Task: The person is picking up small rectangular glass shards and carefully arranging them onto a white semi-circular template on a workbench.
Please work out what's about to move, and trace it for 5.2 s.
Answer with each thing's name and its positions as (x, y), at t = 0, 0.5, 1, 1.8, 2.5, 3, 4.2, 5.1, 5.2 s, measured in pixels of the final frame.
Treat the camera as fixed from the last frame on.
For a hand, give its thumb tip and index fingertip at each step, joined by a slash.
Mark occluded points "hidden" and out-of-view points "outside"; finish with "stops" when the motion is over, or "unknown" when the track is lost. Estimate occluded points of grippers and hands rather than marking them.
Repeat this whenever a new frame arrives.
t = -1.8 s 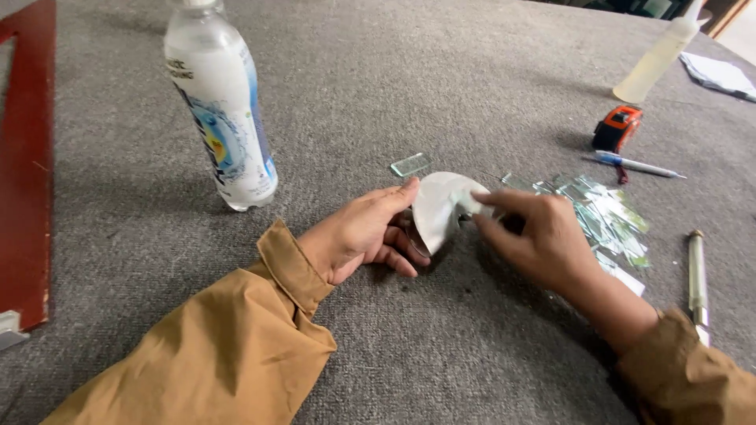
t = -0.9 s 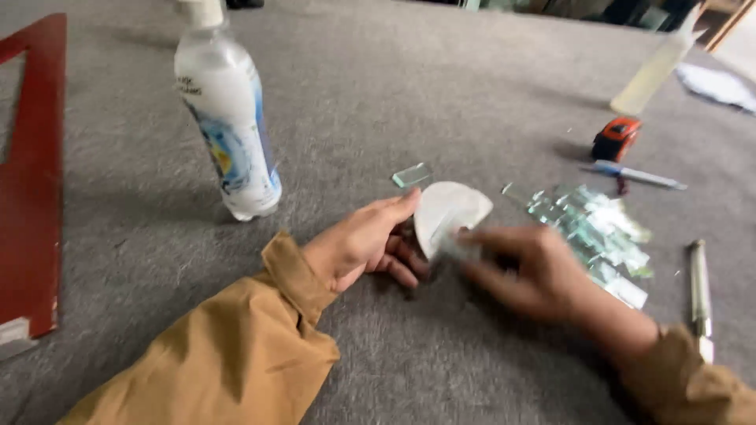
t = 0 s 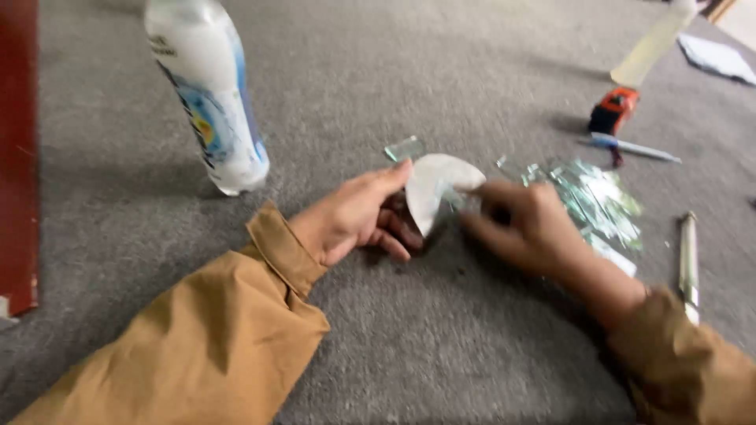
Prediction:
small rectangular glass piece: (452, 197) (479, 197) (453, 186) (446, 196) (440, 183) hidden (458, 188) (443, 196) (441, 197)
white semicircular disc: (435, 187) (426, 190) (425, 189) (433, 188) (420, 174) (426, 191) (411, 191) (427, 196) (431, 188)
left hand: (406, 164)/(423, 188) (403, 161)/(424, 192) (405, 162)/(422, 192) (404, 163)/(422, 196) (400, 168)/(416, 193) (406, 169)/(418, 189) (381, 174)/(404, 205) (398, 174)/(420, 201) (403, 170)/(422, 195)
right hand: (461, 221)/(456, 199) (469, 208)/(463, 190) (458, 192)/(450, 177) (471, 191)/(451, 195) (457, 207)/(454, 217) (461, 194)/(454, 167) (451, 214)/(450, 192) (497, 174)/(492, 178) (492, 169)/(480, 175)

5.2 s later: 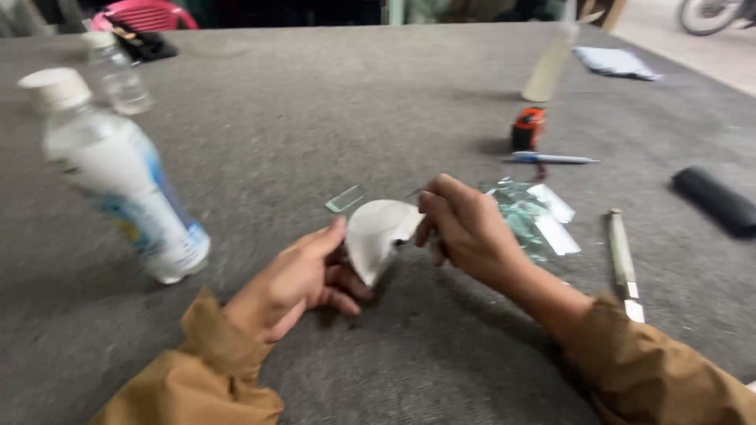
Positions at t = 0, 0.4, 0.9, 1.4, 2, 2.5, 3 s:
small rectangular glass piece: (381, 243) (375, 248) (373, 251) (398, 215) (411, 225) (381, 247) (391, 231)
white semicircular disc: (377, 234) (368, 235) (348, 246) (343, 235) (342, 243) (342, 232) (363, 237)
left hand: (344, 223)/(372, 241) (337, 229)/(364, 237) (309, 227)/(338, 254) (308, 224)/(335, 253) (306, 223)/(329, 247) (309, 222)/(340, 248) (321, 232)/(352, 251)
right hand: (428, 207)/(418, 214) (411, 258)/(395, 247) (417, 263)/(396, 243) (429, 247)/(405, 225) (412, 248)/(398, 226) (407, 259)/(396, 238) (402, 262)/(390, 243)

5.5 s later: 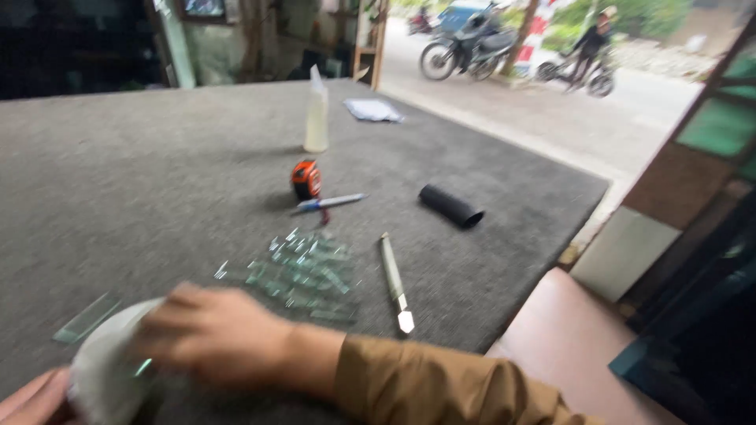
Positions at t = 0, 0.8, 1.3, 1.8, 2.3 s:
small rectangular glass piece: (144, 366) (95, 371) (140, 360) (100, 368) (109, 393)
white semicircular disc: (113, 364) (89, 372) (89, 378) (79, 381) (92, 377)
left hand: (59, 383)/(110, 362) (26, 383)/(101, 370) (23, 380)/(99, 380) (15, 381)/(93, 382) (35, 378)/(100, 363)
right hand: (163, 367)/(127, 361) (110, 368)/(98, 373) (129, 337)/(122, 354) (118, 377)/(98, 362) (127, 379)/(109, 366)

